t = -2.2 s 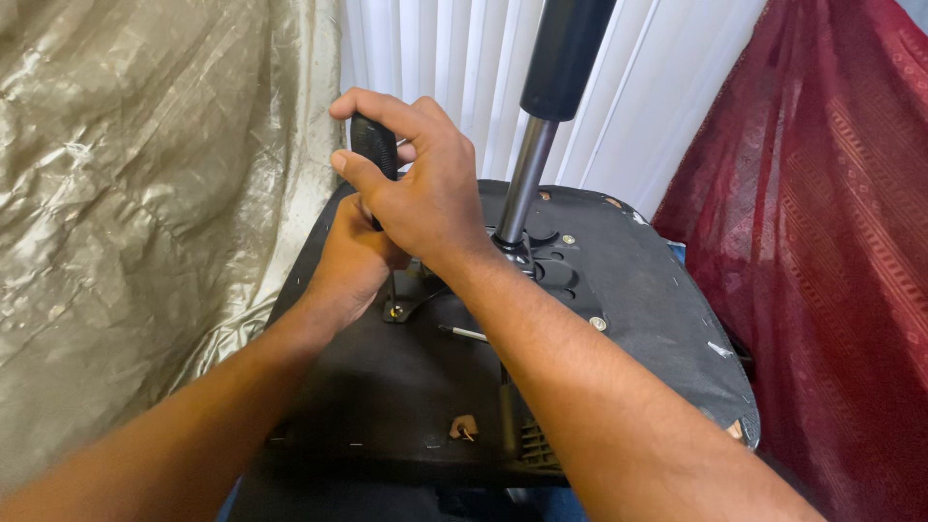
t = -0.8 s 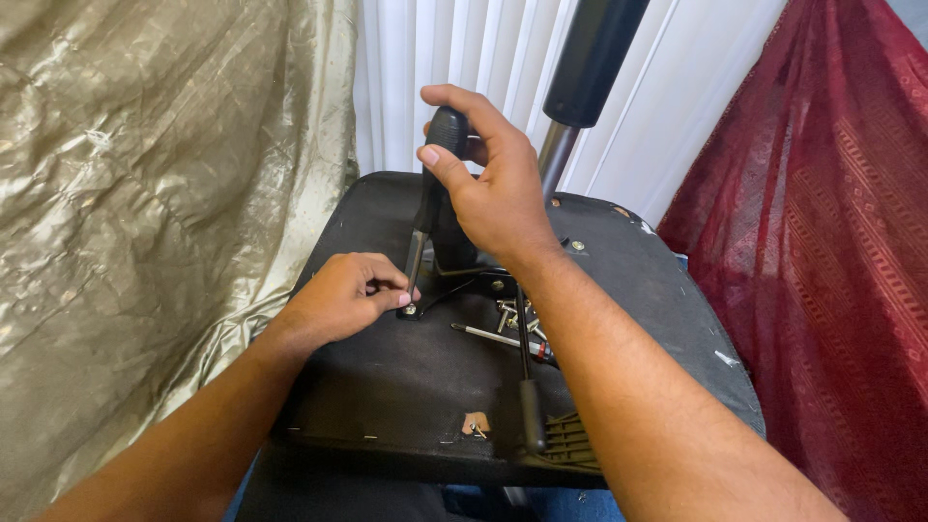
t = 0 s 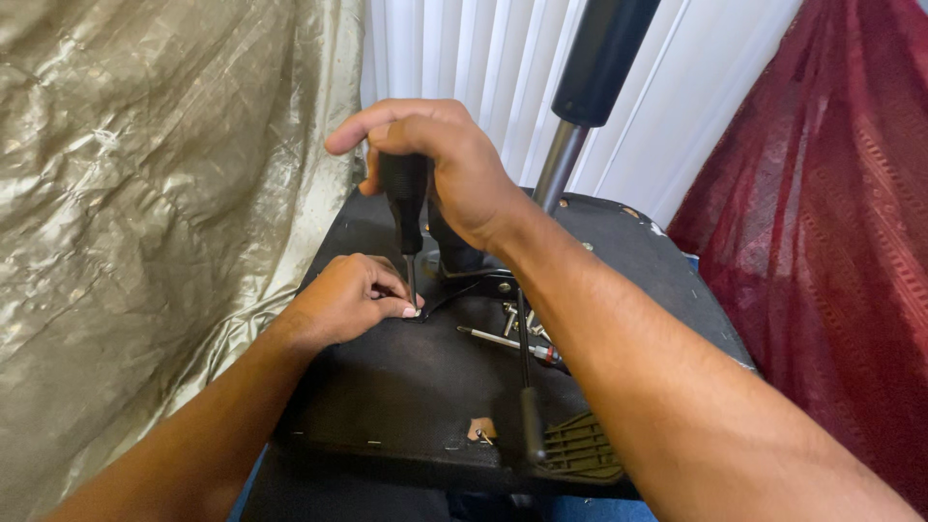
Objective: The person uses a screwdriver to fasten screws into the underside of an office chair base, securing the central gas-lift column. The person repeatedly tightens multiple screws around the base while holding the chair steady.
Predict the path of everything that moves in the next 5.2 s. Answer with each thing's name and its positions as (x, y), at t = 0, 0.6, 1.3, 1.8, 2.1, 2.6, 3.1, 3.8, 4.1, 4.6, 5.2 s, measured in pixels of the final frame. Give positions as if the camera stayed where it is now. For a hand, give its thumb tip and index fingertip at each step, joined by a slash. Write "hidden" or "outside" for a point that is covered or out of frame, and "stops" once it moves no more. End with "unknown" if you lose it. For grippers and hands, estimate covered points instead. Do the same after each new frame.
black-handled screwdriver: (407, 218) (392, 231) (400, 237) (395, 242) (390, 223) (410, 251) (356, 208) hidden hidden hidden (434, 140)
left hand: (411, 312)/(415, 307) (407, 319)/(411, 314) (404, 317)/(409, 311) (405, 323)/(410, 314) (411, 320)/(412, 308) (409, 322)/(410, 308) (405, 302)/(410, 264) (409, 311)/(405, 292) (406, 316)/(403, 297) (406, 313)/(402, 300) (403, 317)/(399, 304)
right hand: (382, 134)/(328, 142) (342, 138)/(327, 154) (376, 174)/(356, 199) (348, 162)/(340, 191) (340, 143)/(336, 181) (402, 105)/(384, 145) (304, 167)/(307, 194) (333, 131)/(324, 182) (359, 124)/(341, 174) (382, 113)/(361, 160) (383, 118)/(409, 147)

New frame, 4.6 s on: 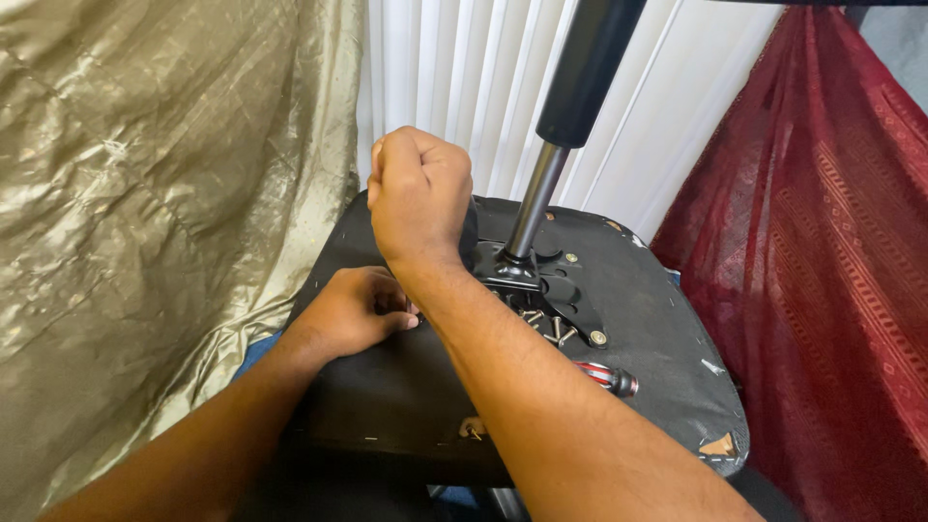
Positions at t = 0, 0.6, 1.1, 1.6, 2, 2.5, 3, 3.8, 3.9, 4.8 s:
black-handled screwdriver: hidden (445, 166) (683, 337) (694, 415) hidden hidden hidden (641, 255) (636, 254) (644, 270)
left hand: (410, 324)/(406, 312) (407, 328)/(403, 316) (392, 324)/(399, 293) (386, 329)/(399, 297) (383, 319)/(396, 288) (409, 287)/(430, 260) (533, 304)/(544, 286) (569, 335)/(576, 326) (568, 338)/(578, 329) (552, 365)/(568, 354)
right hand: (397, 142)/(378, 182) (404, 147)/(424, 171) (627, 297)/(641, 303) (637, 362)/(675, 343) (632, 380)/(678, 353) (635, 456)/(694, 405) (643, 471)/(657, 412) (681, 162)/(637, 200) (673, 166)/(637, 202) (676, 162)/(652, 221)

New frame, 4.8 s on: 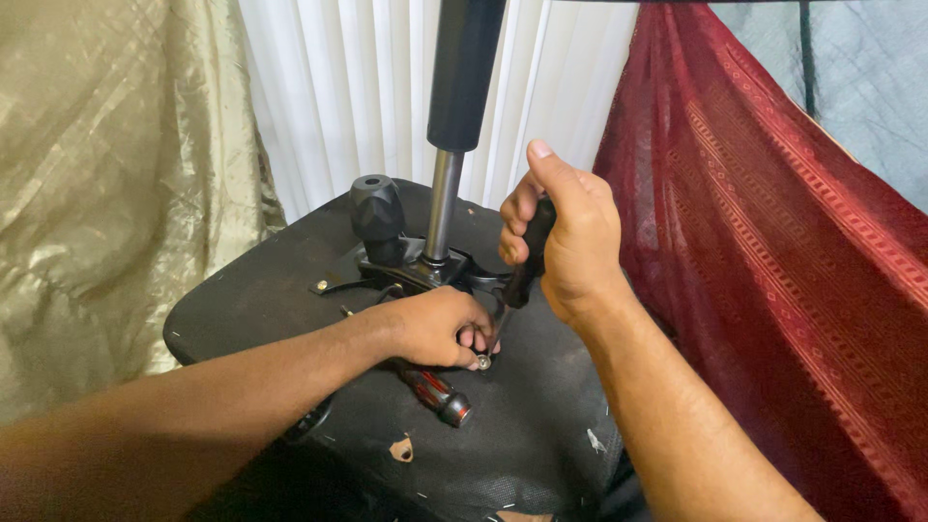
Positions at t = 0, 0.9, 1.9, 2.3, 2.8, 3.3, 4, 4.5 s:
black-handled screwdriver: (526, 267) (523, 270) (560, 279) (527, 271) (523, 265) (524, 268) (536, 272) (536, 273)
right hand: (543, 145)/(531, 211) (546, 183)/(527, 210) (581, 225)/(593, 204) (515, 223)/(544, 198) (520, 193)/(535, 171) (536, 222)/(544, 170) (535, 222)/(566, 181) (549, 233)/(570, 181)

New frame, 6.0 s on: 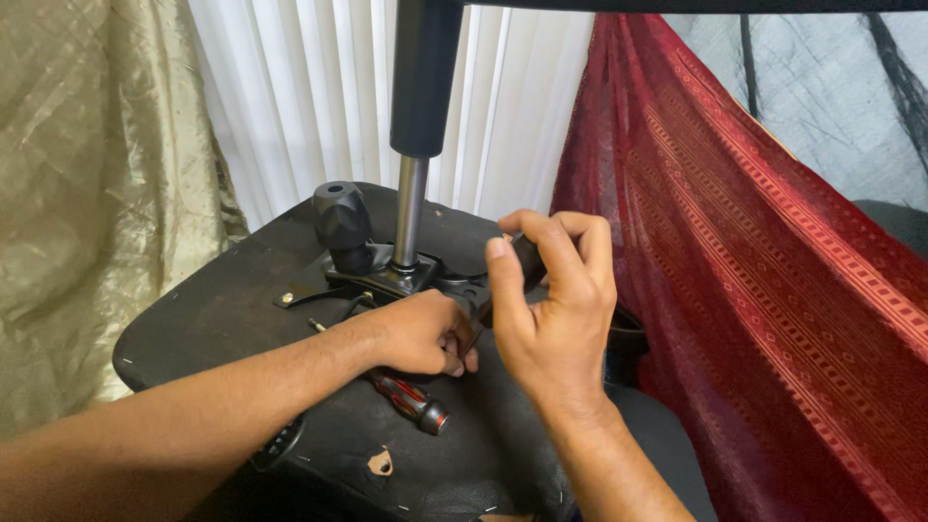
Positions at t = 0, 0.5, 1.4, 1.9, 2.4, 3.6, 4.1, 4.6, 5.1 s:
black-handled screwdriver: (493, 297) (457, 266) (509, 261) (518, 272) (500, 279) (493, 268) (493, 272) (508, 273) (500, 289)
left hand: (454, 371)/(466, 368) (452, 369)/(475, 363) (448, 347)/(468, 359) (457, 378)/(468, 361) (458, 377)/(469, 357) (452, 366)/(473, 351) (453, 365)/(473, 352) (452, 356)/(467, 349) (454, 369)/(472, 355)
right hand: (499, 249)/(512, 226) (445, 212)/(440, 187) (529, 229)/(518, 190) (532, 229)/(538, 188) (508, 222)/(516, 189) (511, 224)/(502, 181) (491, 215)/(496, 177) (511, 214)/(531, 175) (500, 222)/(519, 199)

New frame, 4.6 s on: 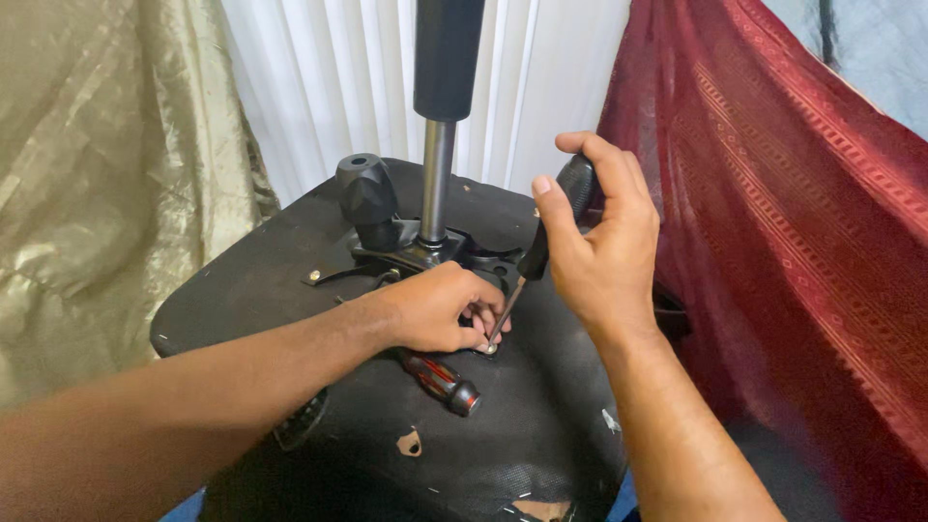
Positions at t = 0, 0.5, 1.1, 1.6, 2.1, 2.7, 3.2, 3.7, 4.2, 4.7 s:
black-handled screwdriver: (539, 249) (531, 266) (494, 260) (519, 260) (520, 255) (533, 255) (540, 253) (527, 264) (524, 259) (518, 252)
right hand: (542, 186)/(564, 142) (530, 194)/(552, 168) (476, 197)/(486, 154) (533, 185)/(537, 155) (514, 193)/(526, 159) (542, 209)/(543, 156) (555, 207)/(558, 149) (522, 218)/(540, 166) (528, 204)/(532, 156) (520, 209)/(517, 154)

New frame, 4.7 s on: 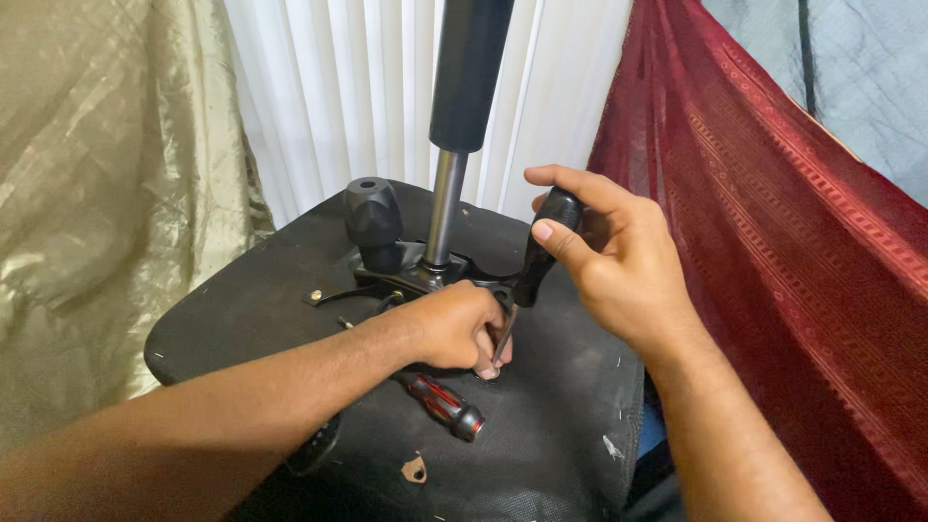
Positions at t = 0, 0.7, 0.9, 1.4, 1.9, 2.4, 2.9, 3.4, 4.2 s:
right hand: (535, 231)/(533, 178) (549, 215)/(559, 183) (542, 231)/(543, 180) (553, 238)/(565, 181) (546, 238)/(561, 191) (520, 223)/(538, 190) (520, 229)/(543, 176) (538, 235)/(564, 184) (536, 231)/(564, 198)

